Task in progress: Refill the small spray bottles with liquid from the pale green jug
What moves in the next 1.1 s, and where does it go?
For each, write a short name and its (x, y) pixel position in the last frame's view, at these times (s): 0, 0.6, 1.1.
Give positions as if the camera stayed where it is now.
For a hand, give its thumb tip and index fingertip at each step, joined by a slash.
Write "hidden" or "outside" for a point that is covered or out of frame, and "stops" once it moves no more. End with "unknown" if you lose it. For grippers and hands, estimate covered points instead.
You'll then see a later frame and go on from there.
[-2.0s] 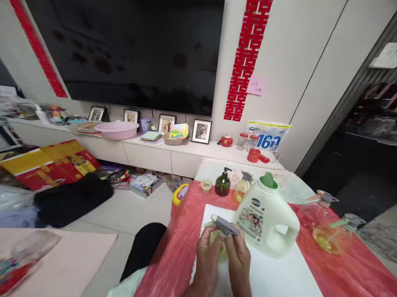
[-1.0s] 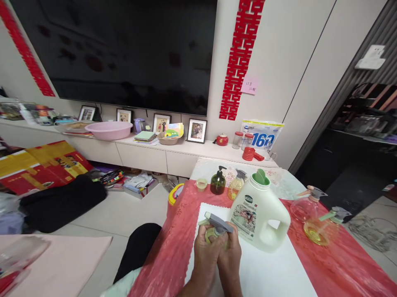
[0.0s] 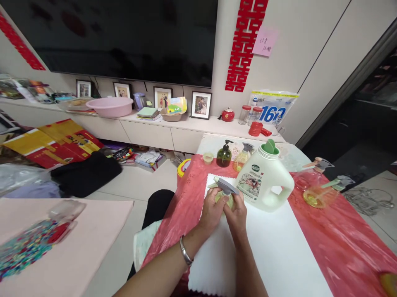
round yellow spray bottle with grey trigger: (224, 197) (227, 200) (229, 205)
left hand: (226, 195)/(226, 190) (226, 194)/(226, 190) (233, 200)/(230, 194)
right hand: (225, 198)/(227, 189) (224, 202)/(224, 193) (227, 210)/(230, 199)

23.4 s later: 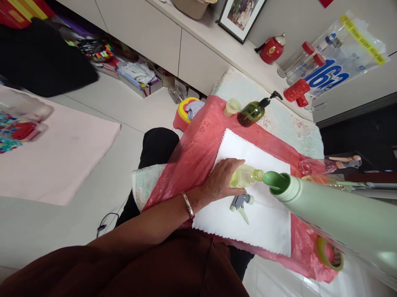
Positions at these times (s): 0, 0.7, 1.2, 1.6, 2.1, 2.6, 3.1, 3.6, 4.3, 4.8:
ribbed yellow bottle: (244, 176) (244, 176) (241, 173) (241, 174) (237, 173) (237, 171) (238, 174) (236, 174) (238, 175) (233, 174)
grey and green trigger spray head: (240, 203) (240, 203) (240, 203) (240, 203) (240, 203) (240, 203) (239, 200) (337, 231) outside (277, 178)
left hand: (245, 193)/(246, 162) (246, 193)/(247, 162) (244, 191)/(240, 157) (244, 191)/(239, 160) (239, 189)/(236, 160) (243, 187)/(236, 158) (245, 192)/(237, 159) (240, 190)/(236, 159) (243, 191)/(237, 160) (238, 188)/(238, 162)

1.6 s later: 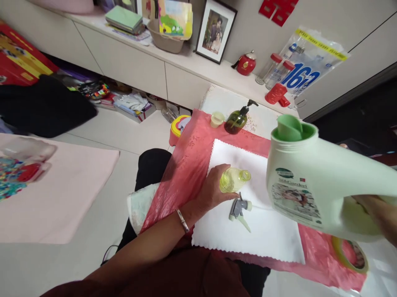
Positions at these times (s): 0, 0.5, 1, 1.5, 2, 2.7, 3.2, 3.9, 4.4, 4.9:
grey and green trigger spray head: (238, 210) (238, 210) (238, 210) (238, 208) (326, 223) (365, 193) (260, 179) (253, 178) (248, 177) (243, 172)
left hand: (239, 197)/(229, 167) (235, 196)/(227, 167) (238, 194)/(226, 165) (240, 197)/(228, 166) (237, 196)/(227, 166) (239, 198)/(228, 167) (234, 195)/(230, 169) (237, 193)/(231, 169) (229, 190)/(231, 168) (241, 185)/(237, 170)

